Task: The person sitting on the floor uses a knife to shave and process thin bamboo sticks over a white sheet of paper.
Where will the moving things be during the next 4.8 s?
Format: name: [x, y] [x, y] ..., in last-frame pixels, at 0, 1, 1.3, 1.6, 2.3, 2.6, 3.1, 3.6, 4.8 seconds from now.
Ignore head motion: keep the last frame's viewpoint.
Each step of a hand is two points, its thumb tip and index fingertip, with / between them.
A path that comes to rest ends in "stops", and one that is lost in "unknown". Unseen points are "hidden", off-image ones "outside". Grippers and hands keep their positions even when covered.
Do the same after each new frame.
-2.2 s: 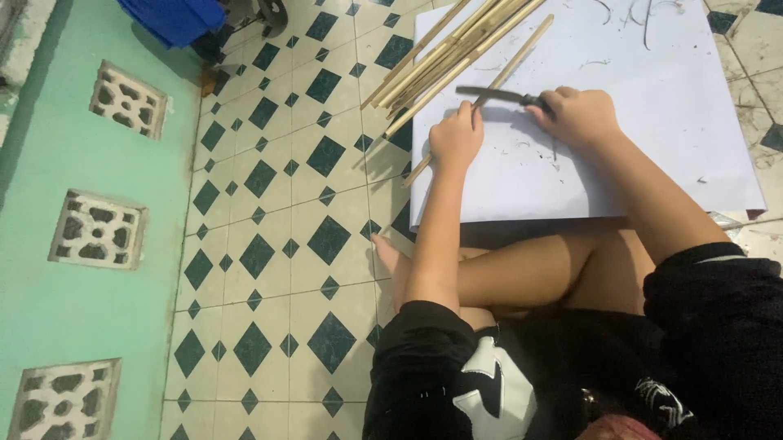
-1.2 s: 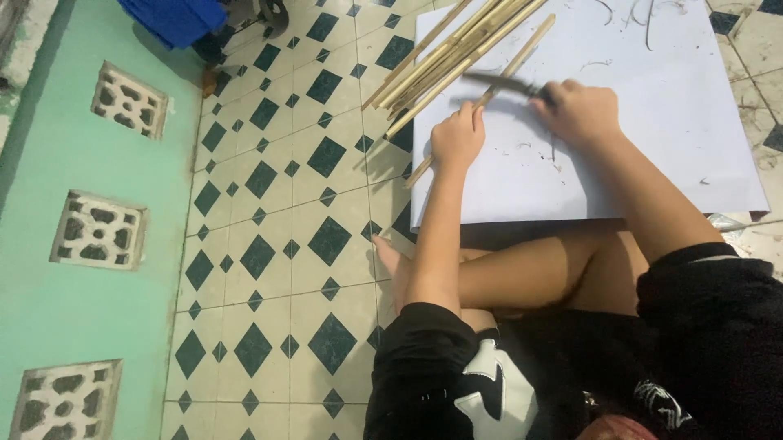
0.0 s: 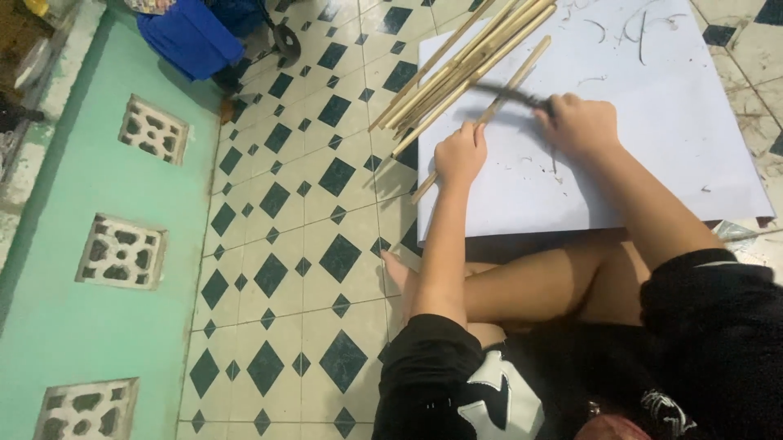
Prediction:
knife with black handle: [516, 97] [530, 68] [532, 64] [530, 60] [530, 31] [513, 50] [491, 67] [495, 69] [530, 47]
flat bamboo strip: [482, 121] [480, 113] [476, 111] [476, 105] [485, 110] [481, 103] [473, 98] stops
left hand: [480, 126]/[471, 138] [478, 120]/[470, 129] [479, 112]/[470, 123] [476, 107]/[472, 119] [482, 114]/[480, 125] [487, 103]/[469, 116] [478, 94]/[465, 108] stops
right hand: [541, 114]/[558, 110] [551, 100]/[564, 86] [559, 99]/[564, 75] [557, 94]/[567, 81] [545, 64]/[559, 46] [536, 76]/[549, 59] [525, 87]/[529, 74] [524, 91]/[531, 82] [548, 78]/[557, 70]

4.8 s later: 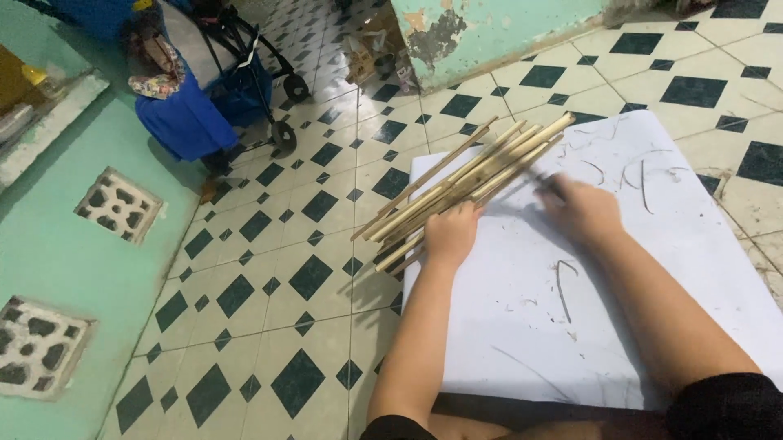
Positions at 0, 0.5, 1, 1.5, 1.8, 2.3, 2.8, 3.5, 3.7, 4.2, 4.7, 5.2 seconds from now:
knife with black handle: [529, 171] [543, 160] [533, 171] [510, 178] [508, 180] [530, 160] [518, 175] [541, 156] [516, 177] [500, 191] [524, 167] [517, 173]
left hand: [480, 209]/[467, 217] [480, 204]/[465, 211] [473, 203]/[463, 203] [478, 203]/[463, 206] [478, 204]/[463, 206] [478, 206]/[463, 215] [476, 206]/[462, 216] [476, 204]/[463, 210] [475, 204]/[462, 207] [469, 204]/[463, 203] [470, 202]/[465, 198] [470, 204]/[468, 198]
right hand: [545, 198]/[553, 192] [570, 201]/[576, 187] [566, 194]/[569, 191] [539, 206]/[551, 195] [533, 199]/[550, 198] [546, 186]/[564, 193] [537, 197]/[556, 196] [552, 183]/[571, 191] [538, 200]/[554, 200] [524, 209]/[541, 208] [540, 192]/[557, 197] [538, 194]/[558, 199]

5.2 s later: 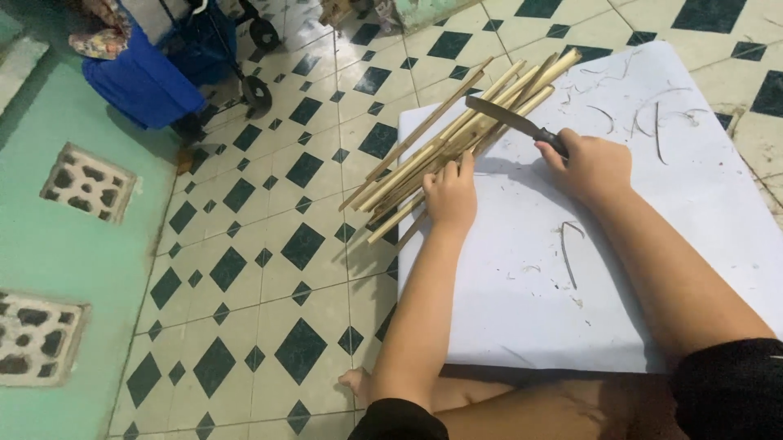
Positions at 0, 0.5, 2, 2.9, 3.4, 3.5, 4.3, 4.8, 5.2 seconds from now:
knife with black handle: [520, 123] [502, 145] [498, 146] [502, 139] [494, 145] [511, 122] [508, 130] [545, 102] [529, 121]
left hand: [469, 163]/[467, 156] [459, 165]/[455, 156] [464, 169]/[461, 171] [466, 162]/[462, 168] [466, 164]/[461, 169] [467, 161]/[461, 166] [470, 161]/[460, 172] stops
right hand: [544, 146]/[565, 151] [529, 163]/[550, 165] [527, 163]/[541, 157] [527, 159]/[542, 155] [520, 167]/[538, 164] [538, 147]/[551, 149] [536, 153]/[553, 150] [567, 130]/[586, 133] [551, 143]/[573, 144]

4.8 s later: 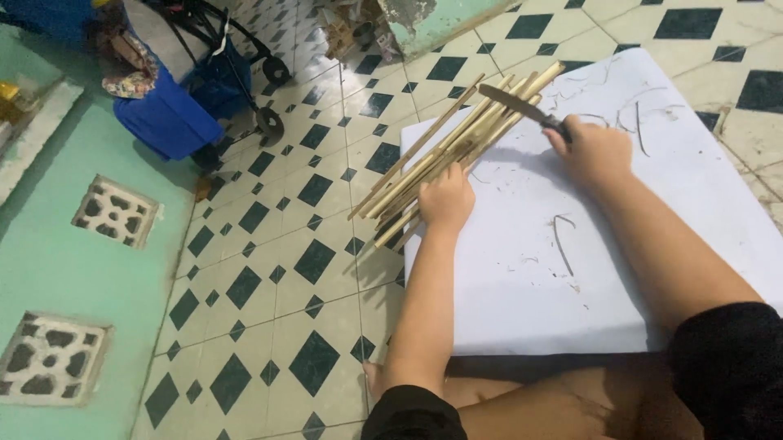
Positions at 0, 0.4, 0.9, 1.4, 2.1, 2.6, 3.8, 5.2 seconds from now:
knife with black handle: [529, 110] [515, 128] [560, 83] [559, 75] [484, 148] [493, 136] [484, 148] [490, 141]
right hand: [551, 134]/[569, 135] [538, 147]/[559, 147] [570, 107]/[592, 119] [566, 120]/[584, 119] [512, 166]/[524, 153] [519, 155]/[531, 148] [511, 165]/[521, 152] [515, 162]/[522, 147]

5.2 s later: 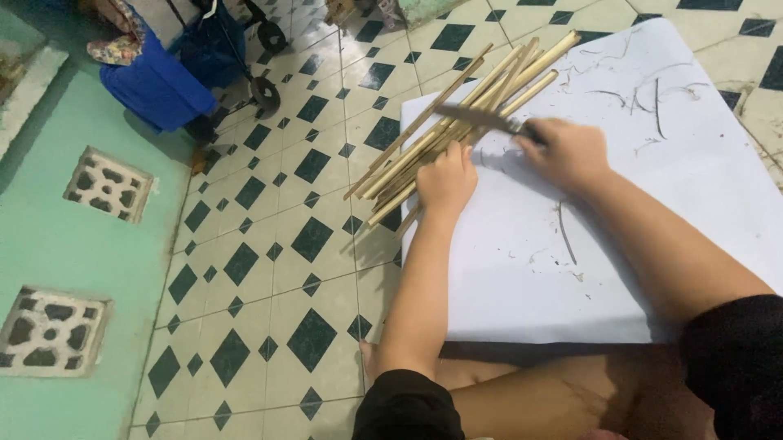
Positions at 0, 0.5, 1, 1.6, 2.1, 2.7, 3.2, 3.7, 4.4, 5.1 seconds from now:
knife with black handle: [493, 121] [491, 126] [489, 126] [502, 113] [480, 142] [499, 115] [480, 140] [500, 117] [506, 118] [490, 135]
right hand: [519, 143]/[527, 128] [520, 147]/[527, 130] [521, 146]/[527, 131] [531, 133]/[546, 127] [509, 153]/[527, 149] [531, 138]/[547, 142] [509, 155]/[527, 153] [528, 137]/[535, 126] [536, 136]/[543, 123] [522, 153]/[524, 141]

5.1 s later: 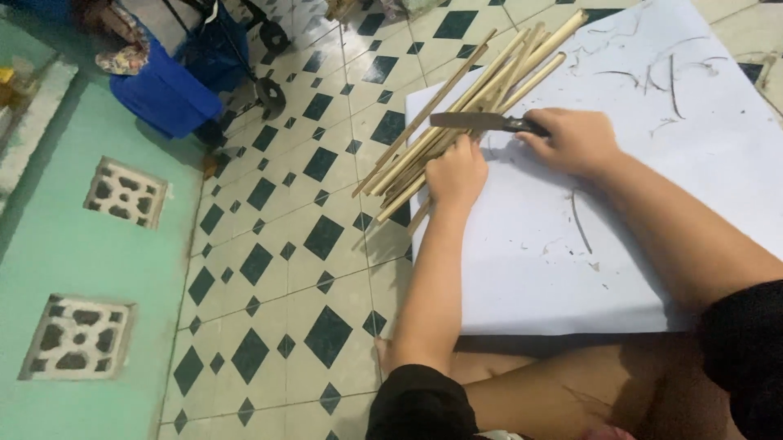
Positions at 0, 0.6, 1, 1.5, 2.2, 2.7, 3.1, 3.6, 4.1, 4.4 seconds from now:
knife with black handle: [492, 121] [509, 93] [494, 103] [560, 41] [553, 40] [522, 78] [526, 89] [536, 63] [503, 97] [498, 101]
left hand: [472, 142]/[466, 154] [465, 138]/[457, 143] [467, 140]/[461, 142] [466, 140]/[459, 147] [466, 144]/[458, 136] [467, 143]/[458, 133] [459, 140]/[454, 141] [462, 145]/[454, 147] [460, 147]/[445, 136] [458, 140]/[450, 146]
right hand: [526, 138]/[528, 124] [538, 117]/[540, 111] [527, 121]/[538, 115] [574, 74]/[591, 75] [567, 80]/[587, 73] [558, 111]/[563, 98] [568, 111]/[575, 90] [560, 111]/[573, 97] [532, 119]/[543, 109] [527, 126]/[537, 116]

